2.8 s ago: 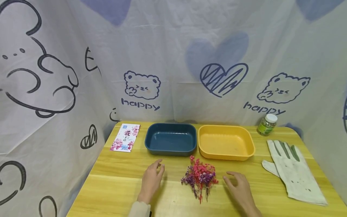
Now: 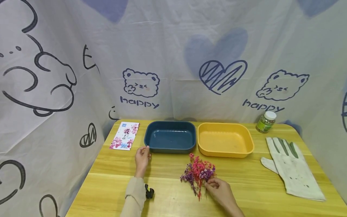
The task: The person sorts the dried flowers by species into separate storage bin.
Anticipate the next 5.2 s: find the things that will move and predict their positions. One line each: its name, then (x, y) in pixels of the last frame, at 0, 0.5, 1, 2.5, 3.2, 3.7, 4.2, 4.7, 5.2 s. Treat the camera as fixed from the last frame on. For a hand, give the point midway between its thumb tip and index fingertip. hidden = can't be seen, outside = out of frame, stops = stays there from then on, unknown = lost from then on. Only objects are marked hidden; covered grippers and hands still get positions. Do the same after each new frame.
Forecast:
purple dried flower sprig: (206, 175) (204, 175) (201, 175) (182, 133) stops
right hand: (203, 180) (203, 181) (202, 180) (184, 140) (183, 139) (187, 152) (190, 170) (191, 181) (190, 185)

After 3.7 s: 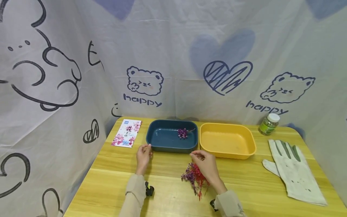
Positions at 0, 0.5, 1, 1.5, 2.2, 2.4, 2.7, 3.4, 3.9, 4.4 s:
pale purple dried flower sprig: (188, 173) (188, 173) (188, 173) (188, 174) (187, 171) (187, 169) (187, 162) (181, 140) (181, 133) (177, 141)
right hand: (189, 151) (191, 169) (191, 181) (190, 185) (191, 182) (190, 179) (189, 172) (185, 148) (184, 141) (184, 141)

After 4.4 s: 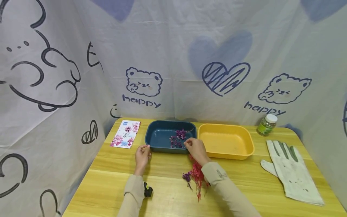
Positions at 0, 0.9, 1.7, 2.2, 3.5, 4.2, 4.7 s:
small dark purple dried flower sprig: (187, 178) (187, 178) (187, 178) (185, 178) (182, 143) (184, 145) (184, 145)
right hand: (183, 142) (188, 170) (186, 183) (188, 182) (186, 146) (187, 143) (202, 149)

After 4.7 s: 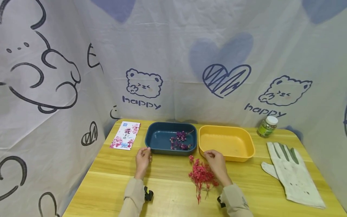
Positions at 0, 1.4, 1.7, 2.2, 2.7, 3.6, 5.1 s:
left hand: (150, 146) (189, 171) (194, 178) (199, 185) (194, 186) (192, 187) (192, 184)
right hand: (202, 151) (248, 154) stops

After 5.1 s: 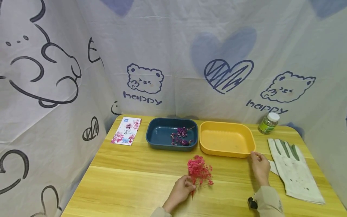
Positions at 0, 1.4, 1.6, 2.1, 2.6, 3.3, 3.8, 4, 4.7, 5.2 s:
slender red dried flower sprig: (197, 162) (197, 162) (199, 163) (195, 161) (197, 159) (198, 149) (206, 136) (209, 132) (213, 136) (213, 136)
left hand: (193, 179) (188, 173) (188, 173) (188, 172) (189, 171) (192, 160) (198, 146) (202, 142) (203, 140) (195, 141)

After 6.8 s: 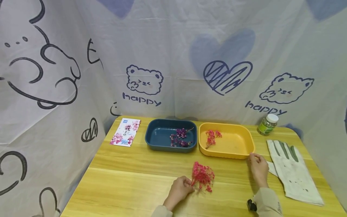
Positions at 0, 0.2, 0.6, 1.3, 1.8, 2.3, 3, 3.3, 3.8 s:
dense red dried flower sprig: (200, 172) (198, 171) (194, 170) (194, 160) (201, 145) (210, 133) (219, 140) (223, 147) (223, 147)
left hand: (191, 183) (190, 181) (187, 181) (191, 172) (196, 156) (203, 143) (205, 138) (203, 139) (196, 148)

